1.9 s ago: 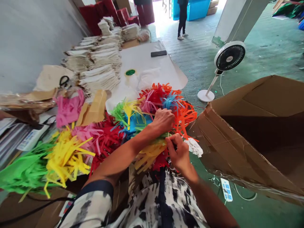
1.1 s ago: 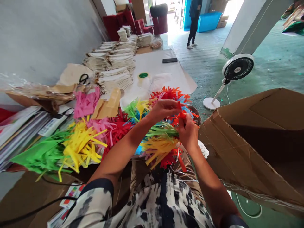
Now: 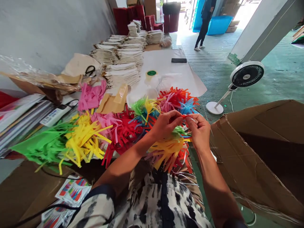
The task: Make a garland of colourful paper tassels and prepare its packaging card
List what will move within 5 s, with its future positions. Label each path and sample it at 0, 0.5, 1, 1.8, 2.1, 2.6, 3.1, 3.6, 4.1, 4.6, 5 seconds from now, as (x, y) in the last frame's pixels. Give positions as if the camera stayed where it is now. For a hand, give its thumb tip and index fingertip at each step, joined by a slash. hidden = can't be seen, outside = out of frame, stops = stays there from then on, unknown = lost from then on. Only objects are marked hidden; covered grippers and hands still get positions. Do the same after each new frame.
orange paper tassel: (175, 122) (168, 128) (170, 127) (171, 124) (168, 130) (167, 129) (171, 130) (173, 126) (176, 128) (161, 142) (164, 136)
left hand: (187, 119)/(183, 121) (181, 120)/(179, 116) (183, 121)/(178, 119) (178, 120)/(179, 119) (179, 121)/(176, 119) (181, 120)/(175, 117) (183, 118)/(178, 116) (181, 115)/(181, 116) (182, 116)/(181, 117) (186, 132)/(180, 135) (184, 121)/(184, 123)
right hand: (186, 117)/(185, 118) (185, 116)/(182, 117) (182, 118)/(181, 118) (182, 122)/(182, 124) (180, 120)/(181, 122) (184, 116)/(183, 120) (183, 116)/(182, 122) (189, 116)/(182, 120) (183, 119)/(181, 119) (194, 125)/(192, 127) (189, 126)/(188, 129)

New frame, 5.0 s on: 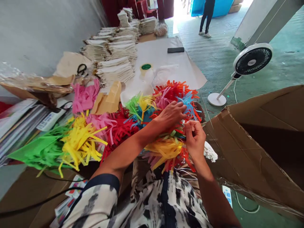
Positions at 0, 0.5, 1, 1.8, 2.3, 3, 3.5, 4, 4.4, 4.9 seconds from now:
orange paper tassel: (159, 136) (162, 128) hidden hidden hidden hidden hidden hidden hidden hidden
blue paper tassel: (187, 105) (188, 109) (176, 124) (172, 124) (172, 124) (169, 123) (169, 124) (171, 124) stops
left hand: (182, 117)/(182, 120) (193, 104)/(191, 103) (183, 124)/(179, 121) (179, 121)/(175, 119) (176, 121)/(176, 120) (176, 120)/(172, 117) (176, 122)/(173, 116) (176, 122)/(174, 116) (174, 120)/(178, 117) (175, 121)/(178, 121)
right hand: (186, 123)/(185, 127) (194, 123)/(191, 125) (182, 118)/(183, 121) (179, 118)/(182, 125) (179, 118)/(179, 121) (176, 121)/(178, 111) (175, 120)/(177, 111) (177, 119)/(178, 111) (179, 119)/(180, 111) (181, 119)/(180, 112)

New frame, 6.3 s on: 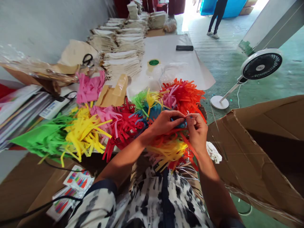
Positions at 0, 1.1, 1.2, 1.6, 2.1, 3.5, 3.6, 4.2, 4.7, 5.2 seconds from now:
blue paper tassel: (181, 123) (182, 119) (182, 119) (181, 119) (179, 119) (169, 122) (167, 119) (164, 122) (162, 119) (163, 119)
red paper tassel: hidden hidden hidden hidden hidden hidden hidden (176, 96) (183, 85) (171, 79)
left hand: (186, 120)/(187, 120) (181, 116)/(180, 114) (181, 115)/(180, 114) (181, 117)/(180, 115) (188, 115)/(188, 108) (173, 116)/(163, 121) (173, 106)/(166, 110) (179, 108)/(177, 111) (188, 71)/(187, 72) (182, 57)/(181, 57)
right hand: (188, 117)/(185, 119) (186, 119)/(189, 111) (187, 119)/(189, 111) (185, 119)/(188, 111) (188, 119)/(191, 111) (192, 117)/(190, 120) stops

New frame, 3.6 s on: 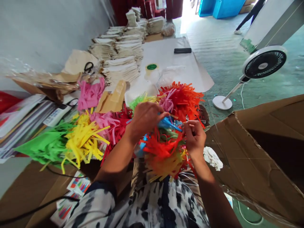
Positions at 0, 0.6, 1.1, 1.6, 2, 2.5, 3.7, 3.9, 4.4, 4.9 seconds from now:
string garland of colourful paper tassels: (165, 151) (168, 150) (166, 150) (165, 151) (169, 156) (168, 157) stops
red paper tassel: hidden (173, 100) (177, 90) (163, 85) (174, 130) (172, 133) (170, 136) (165, 138) stops
left hand: (169, 111)/(162, 115) (176, 112)/(175, 115) (181, 77)/(181, 77) (171, 63)/(172, 63) (185, 120)/(183, 119) (184, 125)/(182, 124) (175, 121)/(176, 118) (179, 124)/(179, 114) (176, 119)/(171, 109) (175, 117)/(169, 112)
right hand: (186, 123)/(185, 126) (185, 124)/(184, 127) (185, 124)/(185, 127) (187, 125)/(187, 126) (191, 122)/(190, 123) (184, 122)/(183, 125) (180, 122)/(180, 126) (180, 121)/(180, 124) (178, 122)/(178, 127) (174, 124)/(176, 130)

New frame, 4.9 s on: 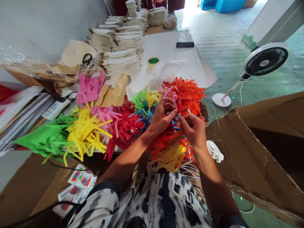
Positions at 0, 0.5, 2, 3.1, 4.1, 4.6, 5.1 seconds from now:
string garland of colourful paper tassels: (170, 149) (170, 149) (169, 148) (166, 144) (166, 144) (169, 145) (169, 147)
pink paper tassel: (170, 95) (170, 95) (170, 95) (170, 95) (176, 79) (176, 110) (179, 118)
left hand: (179, 111)/(173, 105) (183, 113)/(181, 106) (180, 117)/(181, 114) (168, 107)/(166, 111) (172, 51)/(175, 58) (185, 105)/(188, 102) (185, 117)/(187, 116)
right hand: (178, 117)/(180, 123) (180, 117)/(180, 122) (192, 112)/(192, 115) (186, 114)/(187, 117) (187, 114)/(187, 117) (192, 113)/(192, 116) (186, 112)/(186, 113)

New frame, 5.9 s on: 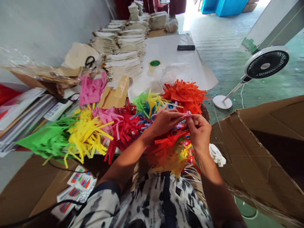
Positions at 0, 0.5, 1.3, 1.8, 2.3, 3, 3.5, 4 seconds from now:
left hand: (186, 119)/(188, 118) (187, 120)/(184, 119) (182, 107)/(177, 114) (184, 113)/(178, 115) (185, 116)/(179, 118) (184, 117)/(186, 116) (185, 115)/(184, 117) (183, 114)/(184, 115)

